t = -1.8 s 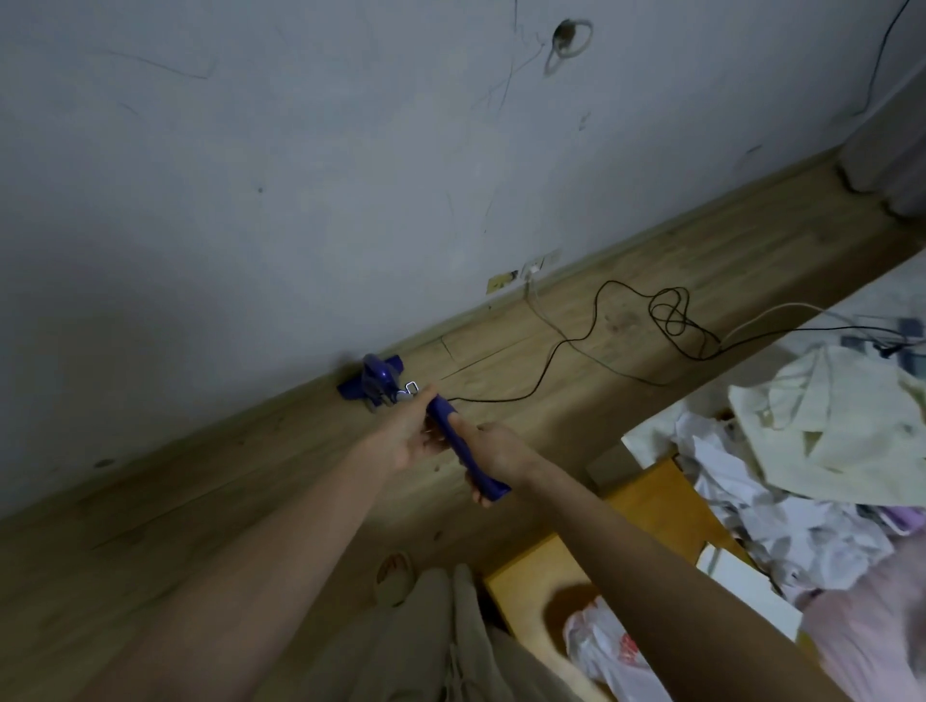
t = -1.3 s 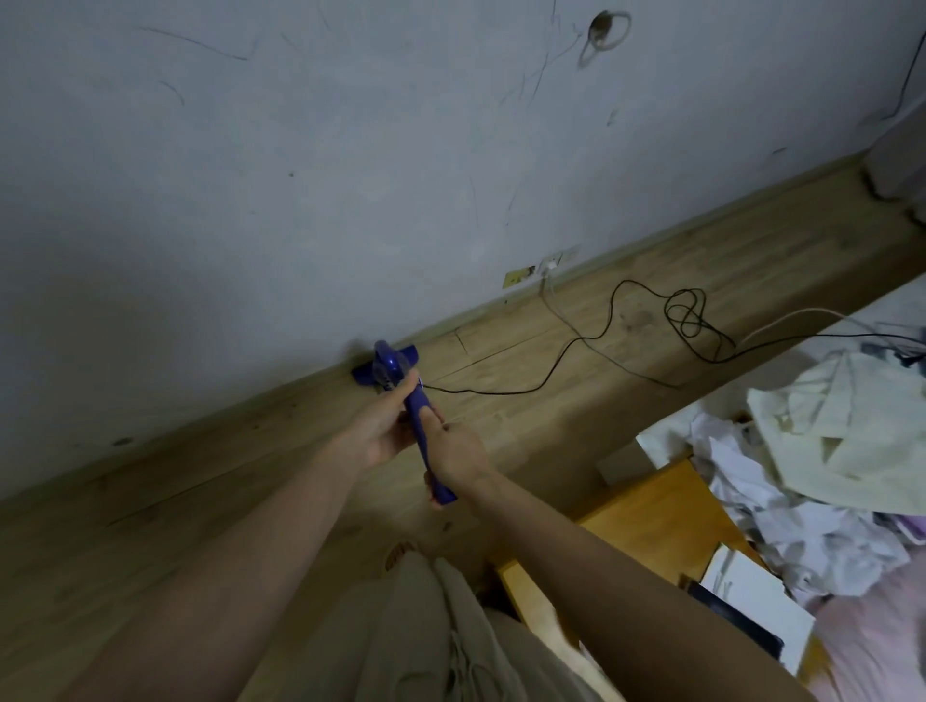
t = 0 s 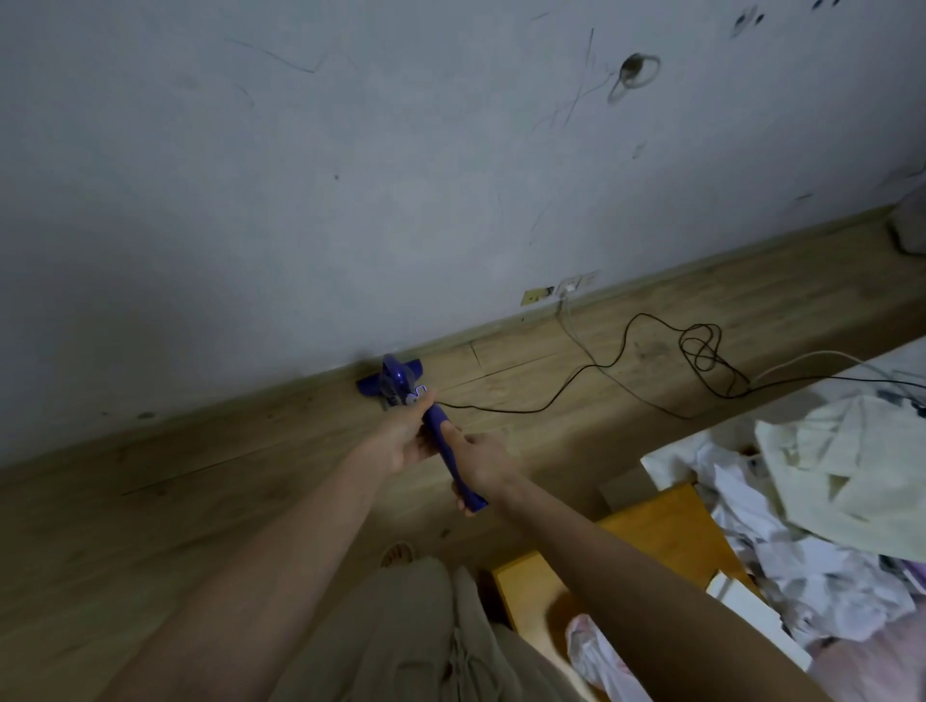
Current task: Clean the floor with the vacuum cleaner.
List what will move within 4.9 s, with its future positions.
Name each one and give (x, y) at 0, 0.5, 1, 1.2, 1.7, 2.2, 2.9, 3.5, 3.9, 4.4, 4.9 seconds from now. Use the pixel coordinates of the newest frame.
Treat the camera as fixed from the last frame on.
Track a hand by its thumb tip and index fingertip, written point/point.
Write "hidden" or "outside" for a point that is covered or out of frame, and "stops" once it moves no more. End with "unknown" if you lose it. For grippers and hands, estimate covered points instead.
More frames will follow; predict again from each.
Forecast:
blue corded stick vacuum cleaner: (434, 417) (424, 398) (412, 468) (427, 512) (411, 520) (349, 448) (333, 439) (357, 515) (365, 522) (328, 455) (312, 430)
left hand: (439, 391)/(444, 415) (434, 376)/(435, 397) (420, 439)/(426, 455) (433, 481)/(435, 492) (421, 492)/(424, 506) (360, 418)/(363, 437) (344, 410)/(352, 430) (367, 482)/(374, 496) (373, 486)/(382, 501) (338, 424)/(341, 440) (320, 399)/(329, 419)
right hand: (446, 420)/(446, 458) (435, 400)/(429, 440) (423, 475)/(422, 516) (447, 523)/(445, 555) (426, 533)/(420, 574) (357, 455)/(347, 501) (337, 445)/(338, 483) (365, 532)/(366, 559) (369, 535)/(365, 589) (329, 465)/(331, 508) (313, 438)/(310, 477)

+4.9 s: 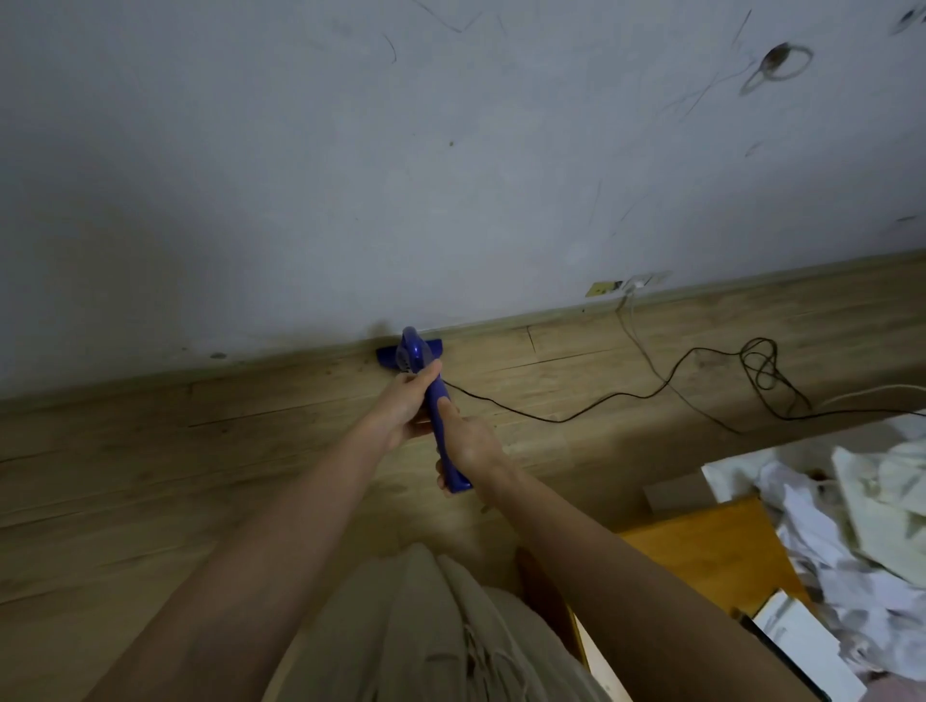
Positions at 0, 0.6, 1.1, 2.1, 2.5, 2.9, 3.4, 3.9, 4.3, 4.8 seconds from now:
blue corded stick vacuum cleaner: (435, 391) (470, 477) (408, 505) (268, 413) (283, 466) (287, 516) (287, 491) (265, 410) (276, 440) (274, 441)
left hand: (443, 362)/(442, 383) (462, 442)/(466, 456) (409, 468)/(410, 479) (283, 383)/(290, 403) (298, 434)/(305, 446) (306, 478)/(320, 496) (305, 458)/(319, 478) (282, 381)/(297, 407) (295, 409)/(303, 430) (291, 411)/(304, 431)
right hand: (445, 398)/(435, 436) (488, 484)/(481, 518) (412, 517)/(399, 547) (259, 423)/(258, 460) (280, 478)/(280, 524) (277, 543)/(281, 571) (281, 515)/(278, 549) (255, 423)/(251, 454) (271, 449)/(272, 485) (267, 453)/(278, 484)

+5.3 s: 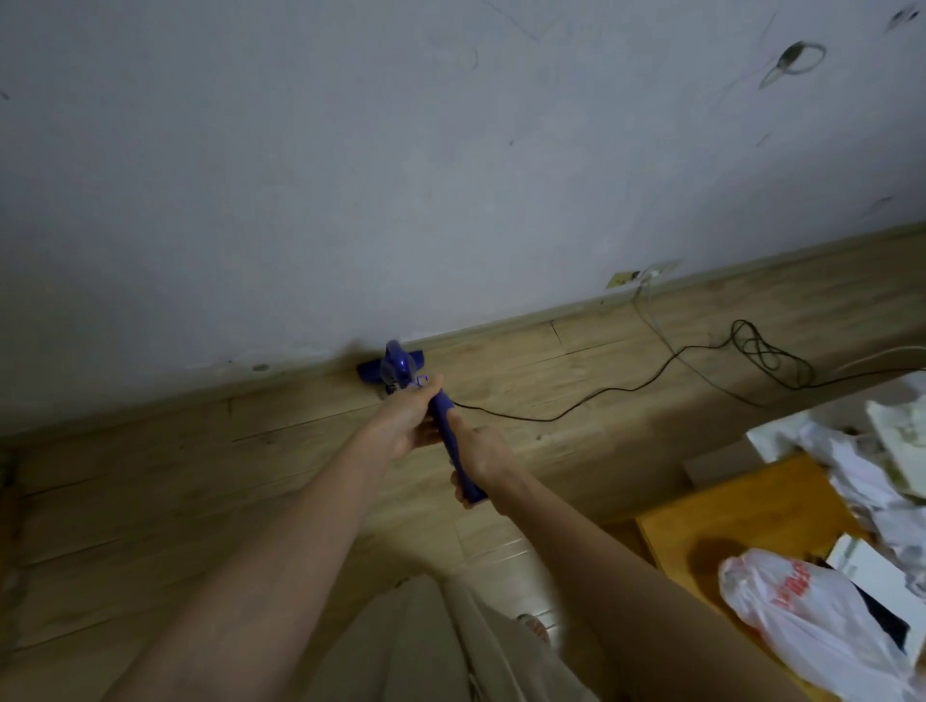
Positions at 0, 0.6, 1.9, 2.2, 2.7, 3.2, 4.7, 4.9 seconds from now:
blue corded stick vacuum cleaner: (440, 404) (548, 399) (538, 365) (552, 367) (548, 387) (541, 383) (259, 472) (243, 437)
left hand: (446, 377)/(448, 395) (546, 376)/(546, 395) (540, 342)/(534, 367) (557, 350)/(554, 374) (548, 362)/(547, 384) (545, 358)/(538, 376) (273, 441)/(280, 454) (260, 404)/(272, 420)
right hand: (454, 406)/(447, 448) (571, 404)/(565, 448) (557, 362)/(548, 394) (582, 364)/(576, 403) (570, 386)/(564, 423) (557, 386)/(556, 419) (254, 484)/(260, 522) (236, 446)/(236, 477)

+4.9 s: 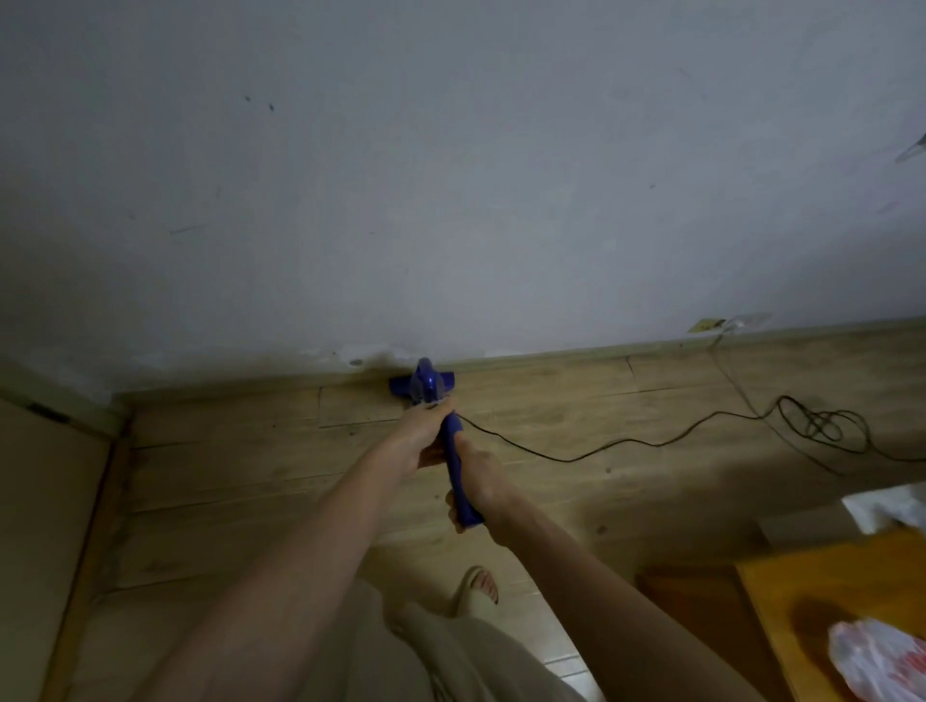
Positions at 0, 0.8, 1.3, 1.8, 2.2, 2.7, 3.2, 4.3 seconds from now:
blue corded stick vacuum cleaner: (450, 424) (467, 405) (378, 446) (367, 428) (371, 408) (375, 441) (361, 467) (365, 433)
left hand: (462, 397)/(461, 413) (480, 383)/(477, 403) (398, 422)/(395, 444) (387, 406)/(388, 424) (388, 383)/(391, 404) (389, 415)/(393, 436) (379, 439)/(382, 459) (379, 407)/(383, 427)
right hand: (460, 431)/(446, 458) (479, 409)/(470, 435) (387, 453)/(379, 487) (372, 435)/(364, 467) (377, 414)/(366, 446) (376, 448)/(364, 490) (362, 477)/(345, 522) (362, 441)/(351, 483)

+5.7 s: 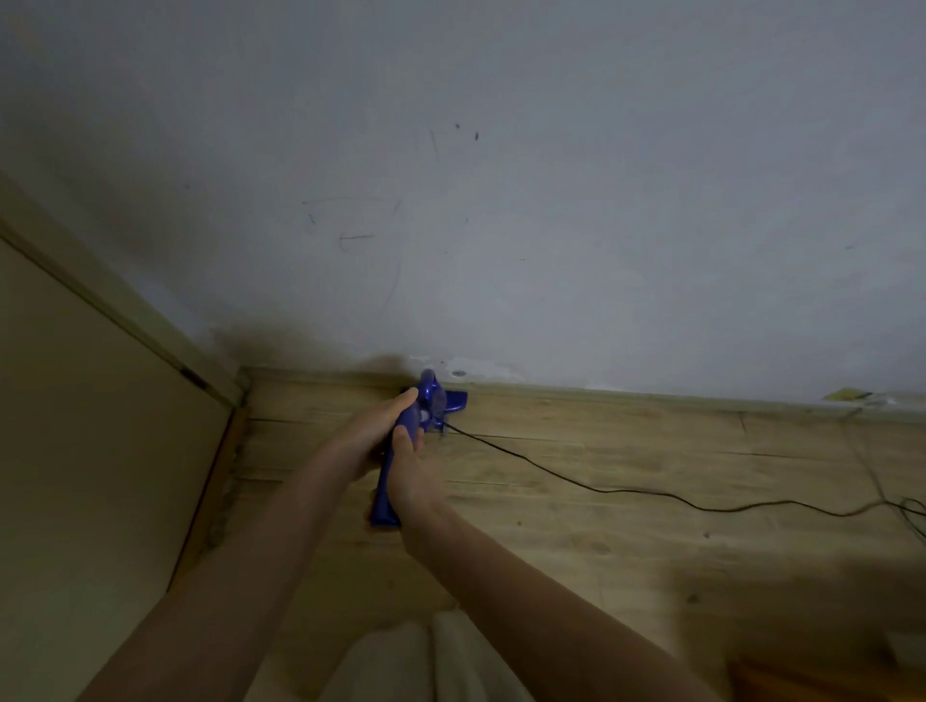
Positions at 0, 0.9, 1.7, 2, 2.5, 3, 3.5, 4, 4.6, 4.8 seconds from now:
blue corded stick vacuum cleaner: (408, 417) (352, 488) (381, 445) (399, 428) (386, 466) (390, 501) (390, 451) (398, 447) (403, 479) (405, 475)
left hand: (420, 391)/(422, 416) (375, 463)/(378, 484) (403, 420)/(403, 443) (416, 406)/(414, 428) (407, 443)/(407, 466) (411, 477)/(412, 502) (413, 426)/(410, 453) (418, 422)/(418, 450) (424, 457)/(423, 479) (427, 451)/(426, 472)
right hand: (404, 426)/(399, 435) (335, 504)/(320, 548) (373, 451)/(364, 488) (393, 434)/(379, 470) (379, 477)/(367, 515) (386, 514)/(369, 558) (385, 460)/(374, 495) (394, 456)/(379, 493) (401, 490)/(384, 538) (402, 484)/(387, 533)

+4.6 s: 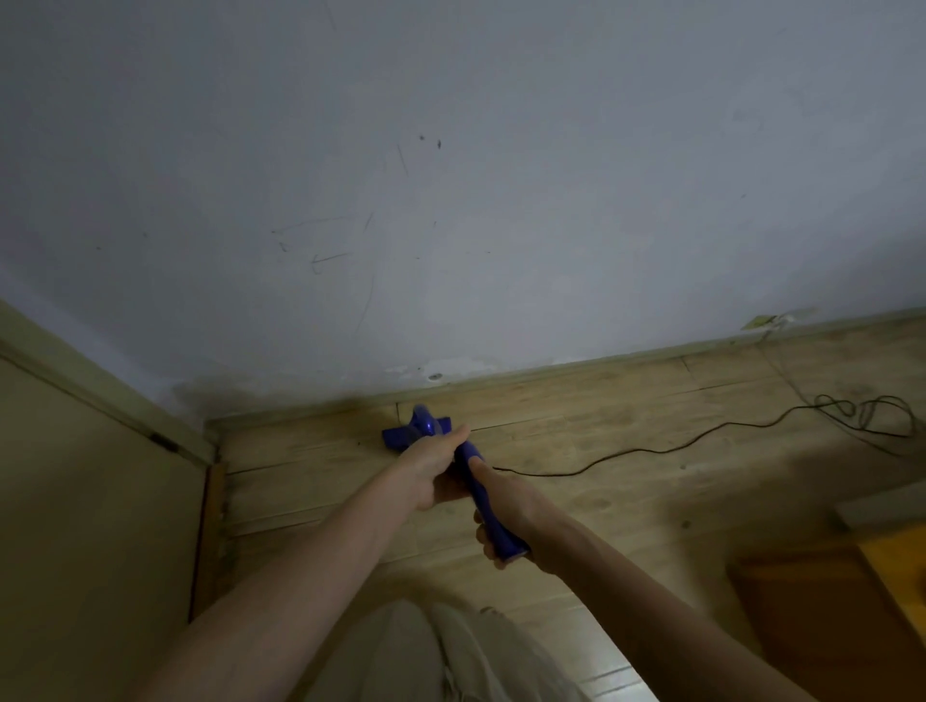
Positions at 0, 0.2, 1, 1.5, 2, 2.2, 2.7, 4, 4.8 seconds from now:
blue corded stick vacuum cleaner: (466, 453) (463, 451) (387, 472) (302, 509) (287, 486) (280, 476) (331, 487) (327, 457) (325, 486)
left hand: (475, 431)/(476, 453) (474, 427)/(474, 448) (400, 444)/(404, 468) (321, 479)/(327, 503) (305, 456)/(310, 480) (298, 448)/(306, 474) (353, 461)/(355, 480) (347, 435)/(350, 458) (344, 457)/(350, 486)
right hand: (475, 457)/(468, 505) (471, 454)/(466, 503) (382, 484)/(379, 520) (291, 526)/(291, 544) (278, 495)/(274, 528) (265, 488)/(269, 524) (329, 500)/(319, 540) (322, 467)/(315, 501) (321, 497)/(313, 534)

